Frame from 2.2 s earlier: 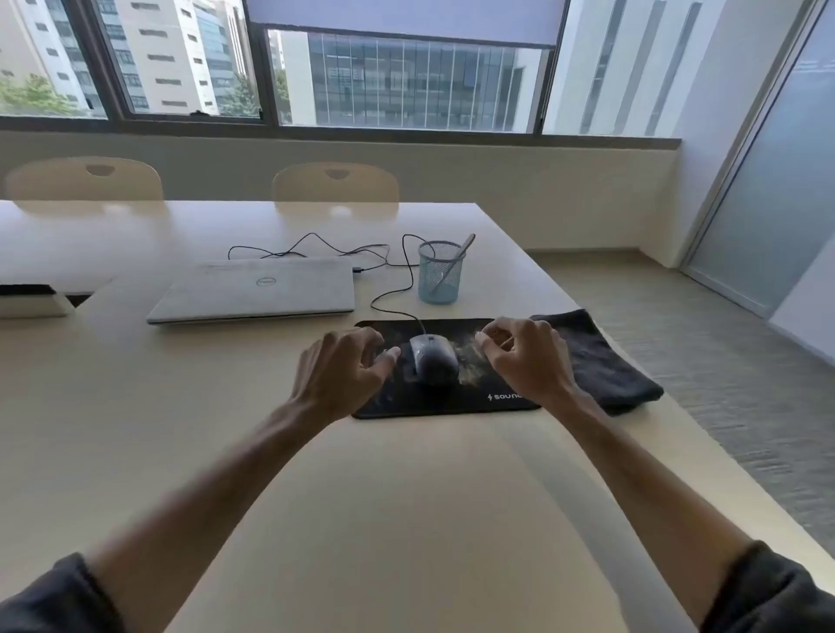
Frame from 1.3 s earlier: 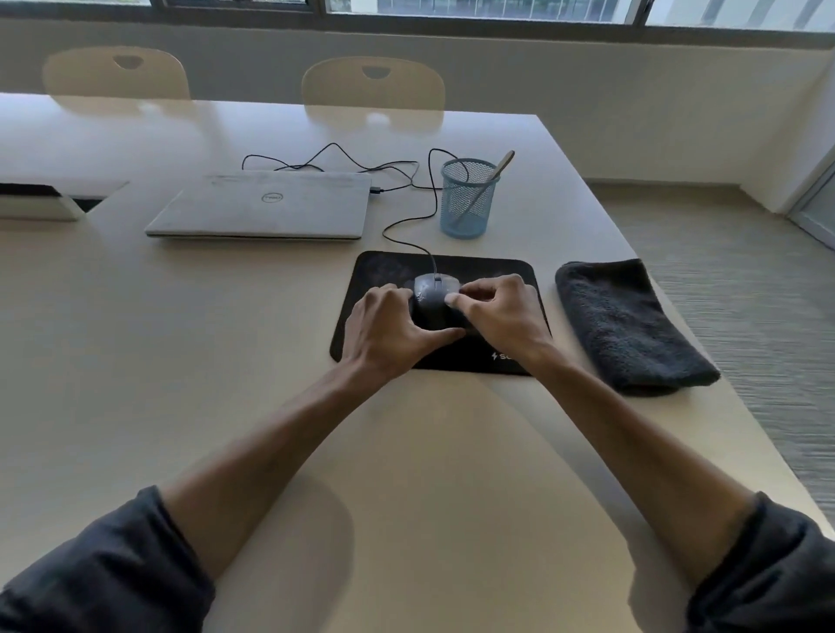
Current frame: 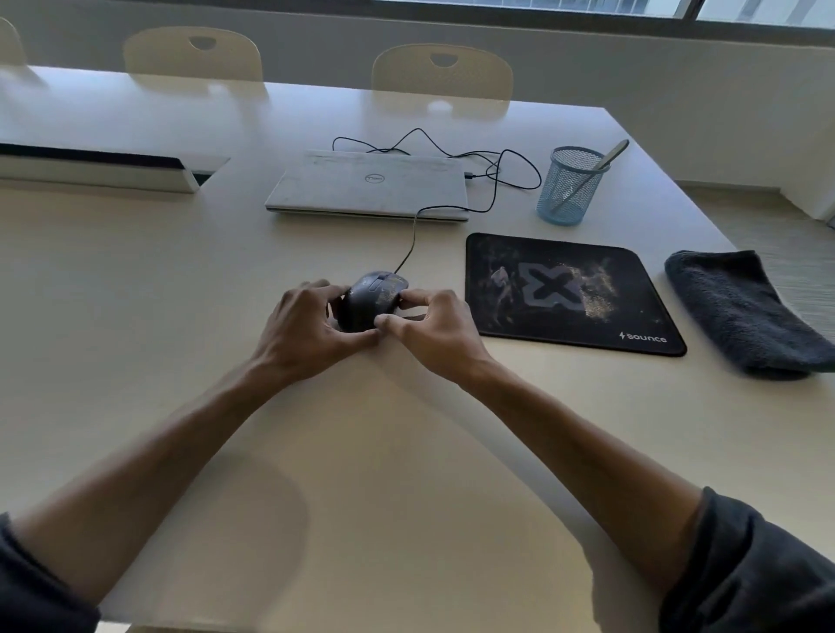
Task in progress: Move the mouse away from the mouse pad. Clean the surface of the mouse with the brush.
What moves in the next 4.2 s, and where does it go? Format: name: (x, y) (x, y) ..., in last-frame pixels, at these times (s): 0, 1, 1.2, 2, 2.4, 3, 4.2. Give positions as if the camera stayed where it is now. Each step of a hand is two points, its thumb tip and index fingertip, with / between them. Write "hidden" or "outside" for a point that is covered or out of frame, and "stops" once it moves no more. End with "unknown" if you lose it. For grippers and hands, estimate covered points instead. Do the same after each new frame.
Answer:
wooden-handled brush: (591, 176) (591, 176) (591, 176) (612, 121) (531, 200) (478, 228) (426, 252)
left hand: (385, 327)/(358, 309) (516, 337)/(507, 295) (513, 335)/(506, 296) (512, 334)/(506, 296) (499, 286)/(475, 238) (427, 298)/(397, 253) (388, 324)/(350, 287)
right hand: (381, 315)/(389, 296) (604, 191)/(625, 165) (619, 148)/(647, 143) (624, 92)/(616, 107) (557, 172)/(549, 181) (477, 217)/(468, 233) (420, 241)/(415, 256)

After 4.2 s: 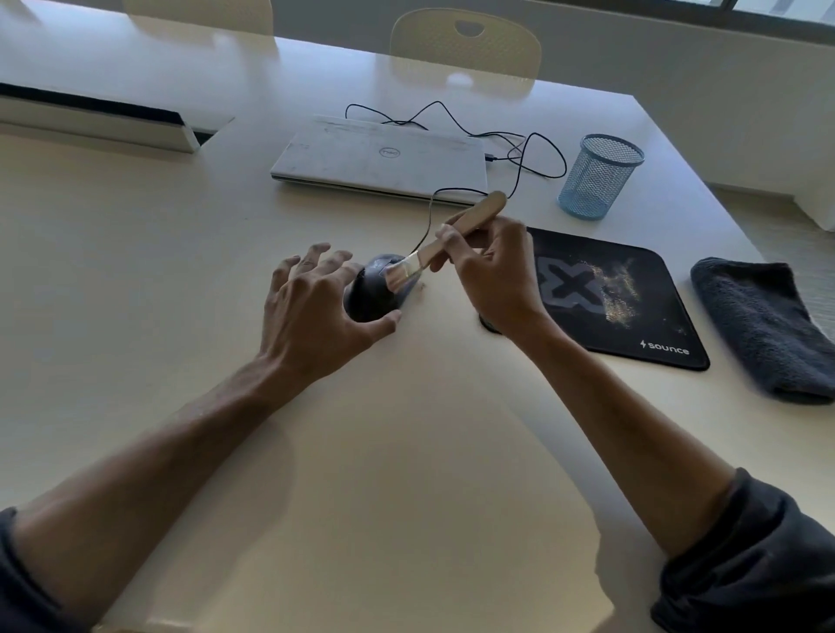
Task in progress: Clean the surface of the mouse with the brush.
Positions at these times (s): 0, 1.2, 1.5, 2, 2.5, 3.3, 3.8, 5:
wooden-handled brush: (446, 240) (453, 223) (450, 219) (460, 219) (439, 248) (424, 282) (434, 264) (468, 221)
right hand: (441, 226)/(433, 243) (458, 214)/(447, 238) (450, 210)/(440, 238) (457, 208)/(451, 234) (448, 231)/(439, 246) (423, 273)/(423, 276) (433, 250)/(427, 261) (465, 208)/(454, 231)

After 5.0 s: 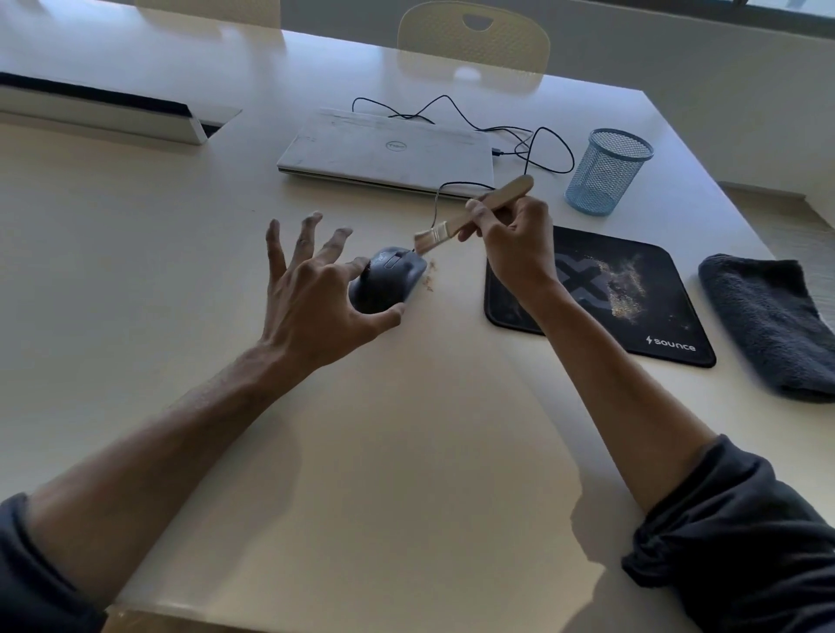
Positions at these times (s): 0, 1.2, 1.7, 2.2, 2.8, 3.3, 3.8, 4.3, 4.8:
wooden-handled brush: (474, 214) (461, 208) (462, 221) (447, 211) (450, 226) (423, 267) (459, 254) (459, 250) (465, 240)
right hand: (471, 201)/(460, 225) (458, 197)/(451, 222) (457, 207)/(451, 233) (443, 201)/(435, 220) (444, 214)/(439, 220) (412, 261)/(411, 267) (451, 245)/(448, 253) (458, 239)/(453, 252) (465, 227)/(459, 237)

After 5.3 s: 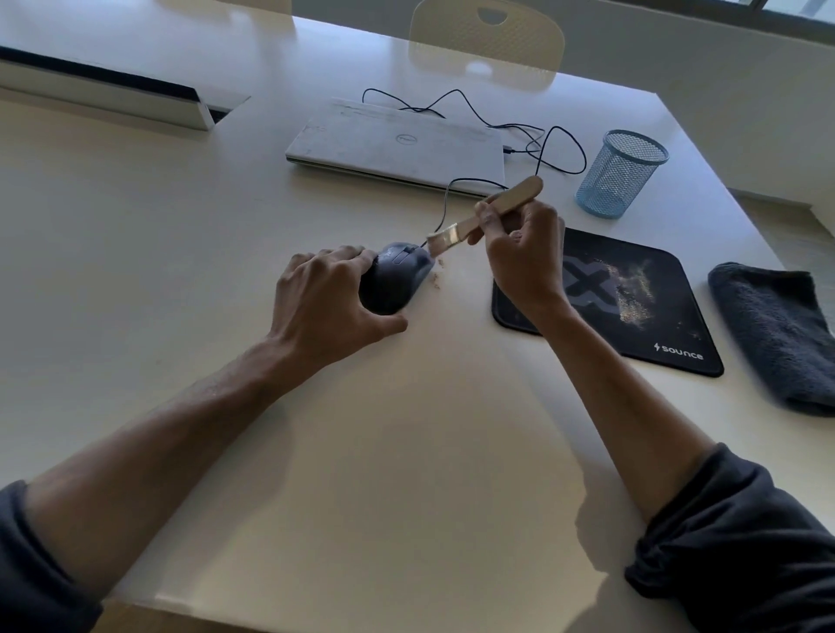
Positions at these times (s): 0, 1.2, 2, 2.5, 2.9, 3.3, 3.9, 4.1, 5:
wooden-handled brush: (484, 217) (491, 214) (517, 234) (482, 245) (445, 256) (439, 266) (452, 259) (458, 249) (670, 218)
left hand: (406, 312)/(376, 261) (405, 312)/(377, 263) (404, 313)/(376, 259) (405, 312)/(374, 260) (404, 309)/(376, 265) (402, 308)/(374, 261) (403, 310)/(373, 259) (400, 312)/(372, 264) (526, 358)/(498, 295)
right hand: (478, 205)/(469, 222) (483, 205)/(473, 229) (513, 219)/(500, 241) (471, 234)/(467, 247) (437, 246)/(437, 246) (429, 256)/(431, 264) (447, 248)/(445, 255) (449, 239)/(448, 245) (676, 206)/(663, 209)

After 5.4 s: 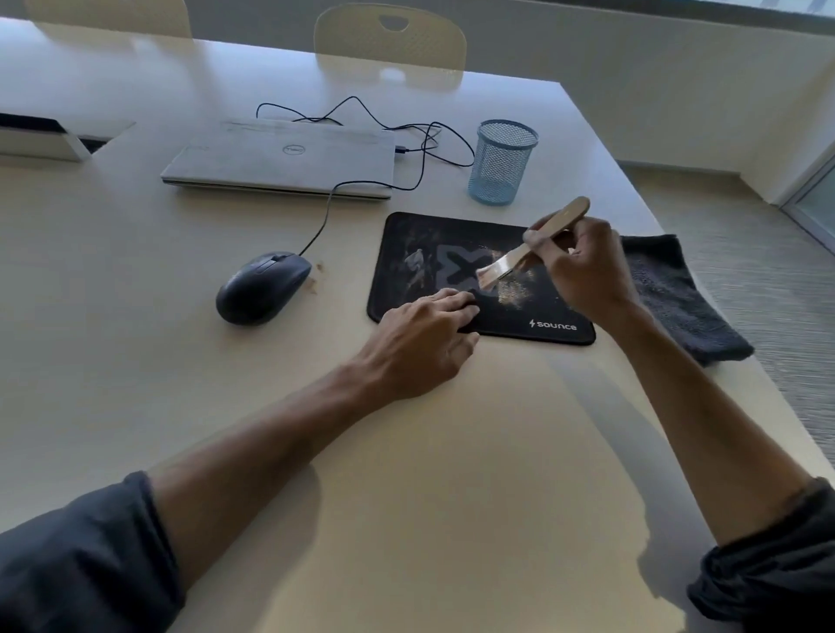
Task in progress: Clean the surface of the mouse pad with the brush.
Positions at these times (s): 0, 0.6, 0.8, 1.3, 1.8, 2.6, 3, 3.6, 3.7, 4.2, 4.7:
wooden-handled brush: (532, 243) (543, 256) (612, 258) (528, 228) (521, 217) (566, 212) (547, 214) (539, 191) (504, 195) (527, 196) (488, 206)
right hand: (530, 233)/(523, 241) (548, 247)/(547, 254) (597, 244)/(606, 255) (522, 220)/(523, 231) (512, 215)/(520, 227) (555, 205)/(570, 210) (549, 208)/(561, 213) (530, 186)/(542, 200) (497, 191)/(511, 203) (529, 194)/(541, 199) (481, 204)/(490, 213)

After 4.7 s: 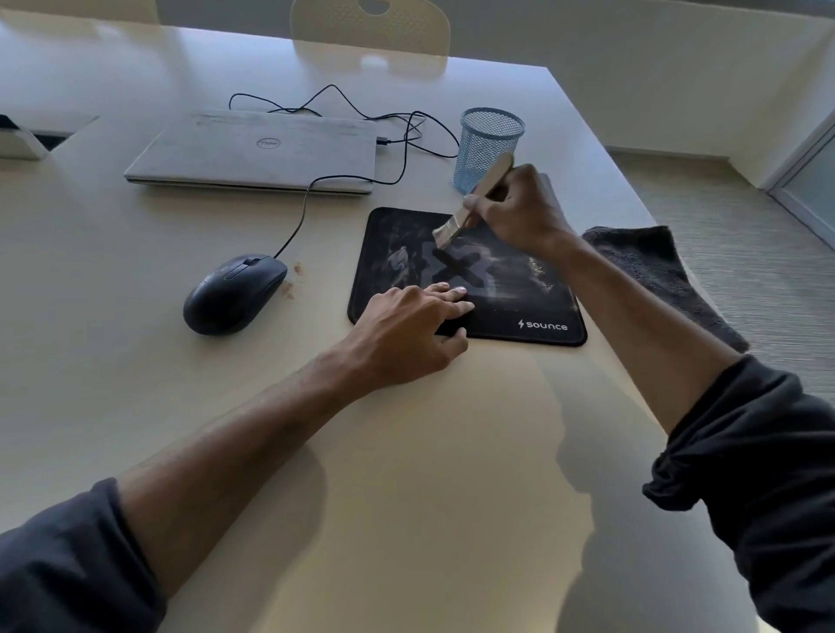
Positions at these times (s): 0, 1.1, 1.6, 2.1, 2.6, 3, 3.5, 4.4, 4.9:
wooden-handled brush: (474, 200) (510, 206) (525, 212) (502, 205) (532, 217) (525, 224) (531, 247) (508, 235) (494, 223)
right hand: (466, 198)/(476, 207) (507, 207)/(522, 219) (524, 205)/(543, 217) (499, 201)/(517, 215) (530, 208)/(542, 220) (520, 220)/(533, 233) (526, 236)/(547, 251) (494, 239)/(493, 244) (482, 232)/(490, 239)

